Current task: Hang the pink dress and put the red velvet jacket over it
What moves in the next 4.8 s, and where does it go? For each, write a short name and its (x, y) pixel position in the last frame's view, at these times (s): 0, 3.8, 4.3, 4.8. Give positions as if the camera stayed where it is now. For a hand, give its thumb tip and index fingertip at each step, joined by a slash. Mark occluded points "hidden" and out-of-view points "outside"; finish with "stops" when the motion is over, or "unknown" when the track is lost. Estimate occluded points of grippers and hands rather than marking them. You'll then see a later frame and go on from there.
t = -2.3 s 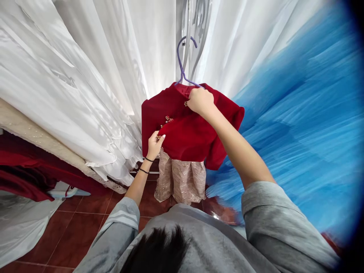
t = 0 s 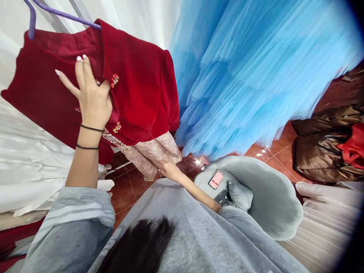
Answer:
red velvet jacket: (102, 87) hidden hidden (162, 192)
pink brocade dress: (152, 155) (138, 148) (126, 151) (123, 154)
left hand: (108, 93)/(117, 84) (107, 155)/(106, 157) (95, 157)/(94, 155) (66, 147)/(62, 140)

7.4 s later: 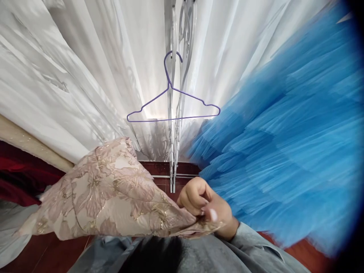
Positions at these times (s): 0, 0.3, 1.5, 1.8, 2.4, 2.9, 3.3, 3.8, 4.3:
pink brocade dress: (117, 197) (139, 208) (156, 197) (156, 195) (160, 195) (159, 166) (161, 163) (159, 160) (158, 161)
right hand: (212, 222)/(201, 208) (191, 212)/(192, 192) unknown

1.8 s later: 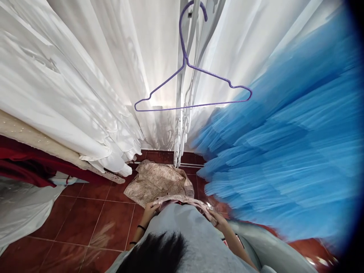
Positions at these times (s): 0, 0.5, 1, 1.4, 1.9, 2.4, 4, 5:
pink brocade dress: (161, 186) (165, 186) (168, 170) (169, 164) (166, 157) (166, 158) (194, 155) (179, 154)

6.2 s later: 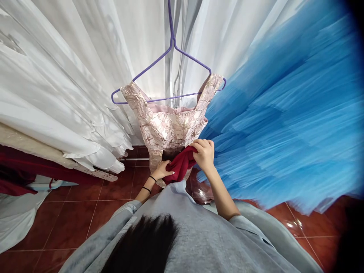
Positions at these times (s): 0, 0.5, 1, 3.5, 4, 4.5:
red velvet jacket: (180, 164) (193, 157) (187, 173) (216, 112) (165, 89) (160, 100)
left hand: (175, 173)/(172, 166) (184, 169)/(183, 159) (144, 152)/(143, 153) unknown
right hand: (195, 146)/(188, 146) (211, 137)/(205, 136) (244, 130)/(237, 122) (200, 103)/(200, 101) (155, 95)/(148, 106) (152, 97)/(148, 95)

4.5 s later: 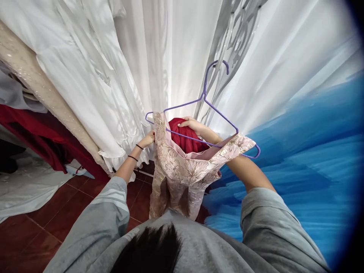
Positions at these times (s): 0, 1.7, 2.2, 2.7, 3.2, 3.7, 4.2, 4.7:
red velvet jacket: (183, 135) (186, 129) (188, 136) (187, 134) (186, 135) (193, 136) (192, 140) (192, 141)
left hand: (163, 132)/(163, 133) (184, 140)/(179, 143) (163, 117)/(160, 111) (152, 104)/(153, 110) (175, 110)/(172, 114) (171, 115)/(165, 119) (172, 118)/(165, 123) (187, 132)/(196, 133)
right hand: (178, 127)/(176, 125) (215, 120)/(222, 120) (220, 129)/(226, 127) (228, 126)/(230, 122) (232, 146)/(231, 144) (279, 129)/(280, 125) (204, 150)/(217, 136) (181, 157)/(186, 139)

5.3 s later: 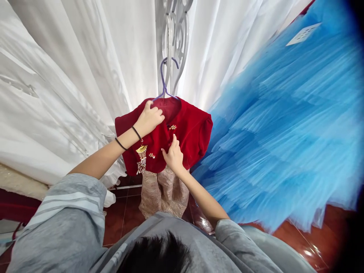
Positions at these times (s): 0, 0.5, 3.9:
left hand: (160, 117)/(161, 124) (167, 127)/(166, 126) (147, 119)/(140, 105)
right hand: (164, 147)/(174, 136) (172, 154)/(175, 161) (223, 161)/(214, 146)

